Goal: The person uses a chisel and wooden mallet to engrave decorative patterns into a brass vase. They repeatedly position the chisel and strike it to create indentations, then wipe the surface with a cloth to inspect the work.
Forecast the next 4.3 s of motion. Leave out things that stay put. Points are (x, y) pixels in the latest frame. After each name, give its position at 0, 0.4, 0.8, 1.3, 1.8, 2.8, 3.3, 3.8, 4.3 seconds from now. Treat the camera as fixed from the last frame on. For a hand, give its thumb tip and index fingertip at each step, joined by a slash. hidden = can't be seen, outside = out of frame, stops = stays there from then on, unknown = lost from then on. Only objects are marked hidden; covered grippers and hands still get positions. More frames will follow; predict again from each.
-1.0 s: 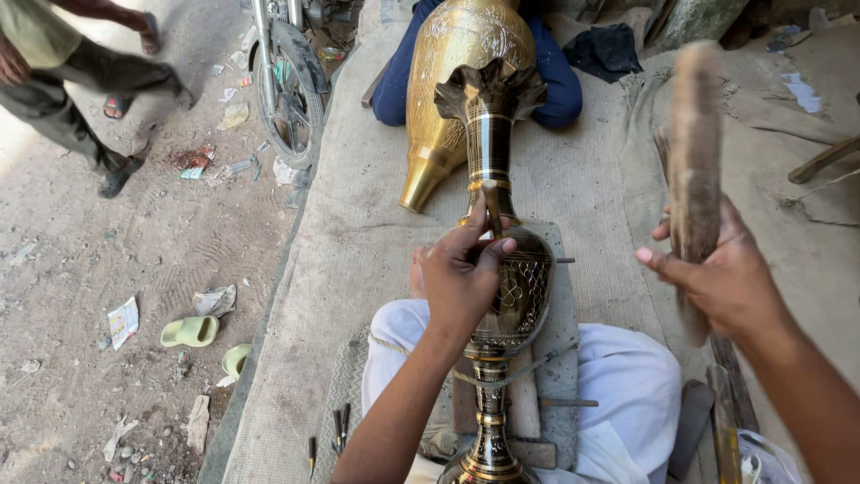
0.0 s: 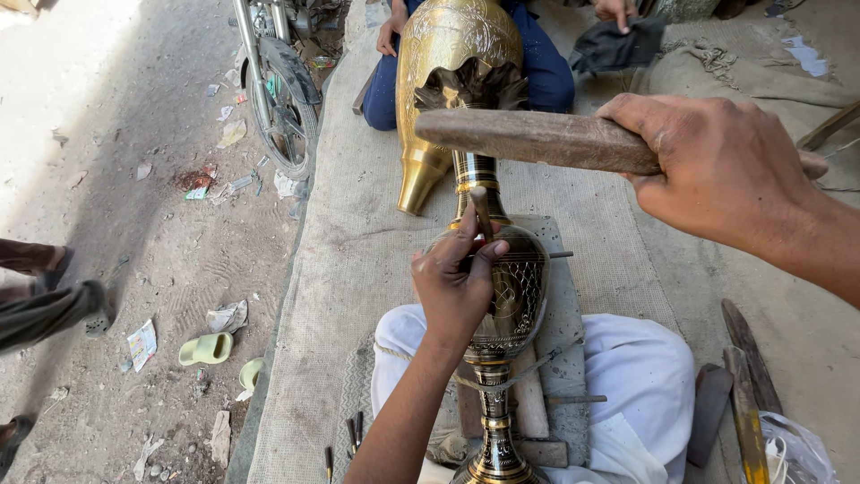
wooden mallet stick: (611, 144) (592, 121) (665, 143) (667, 254) (640, 281) (563, 102) (568, 153) (667, 205) (618, 464)
small engraving chisel: (482, 215) (491, 214) (533, 225) (557, 239) (565, 261) (475, 210) (466, 227) (405, 249) (415, 147)
left hand: (496, 243)/(479, 200) (497, 242)/(488, 198) (517, 252)/(538, 216) (528, 263)/(562, 232) (530, 277)/(566, 265) (487, 241)/(477, 208) (475, 251)/(467, 218) (446, 257)/(407, 228) (432, 166)/(438, 159)
right hand: (646, 170)/(610, 114) (622, 187)/(605, 148) (643, 242)/(645, 204) (649, 298)/(669, 267) (641, 312)/(655, 303) (609, 156)/(602, 139) (636, 162)/(597, 149) (689, 273)/(690, 243) (620, 268)/(648, 255)

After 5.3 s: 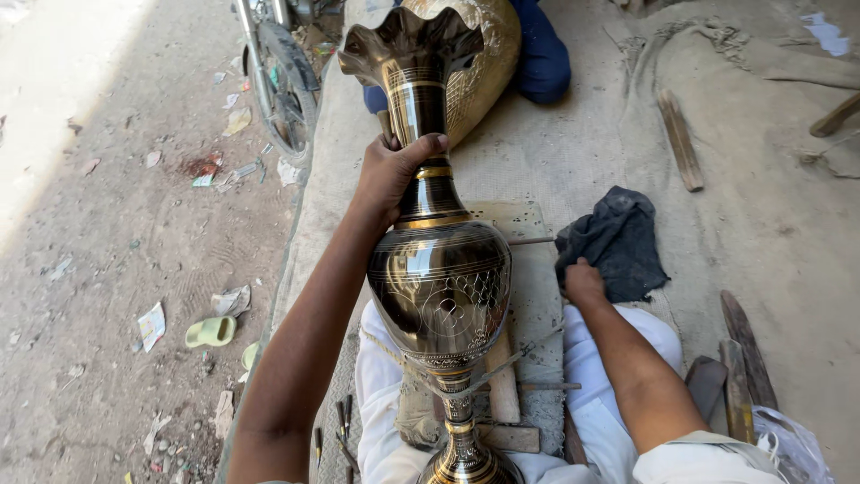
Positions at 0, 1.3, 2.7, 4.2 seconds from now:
wooden mallet stick: (572, 438) (572, 438) (572, 438) (662, 400)
small engraving chisel: (387, 129) (335, 137) (401, 134) (356, 253)
black and gold engraved vase: (439, 276) (408, 288) (443, 281) (454, 288)
dark cloth: (614, 245) (519, 275) stops
left hand: (443, 144)/(424, 135) (394, 149)/(377, 140) (458, 150)/(439, 145) (375, 282)/(365, 243)
right hand: (549, 284)/(556, 264) (537, 408)/(507, 358) (537, 417)/(521, 374) (654, 436)/(659, 405)

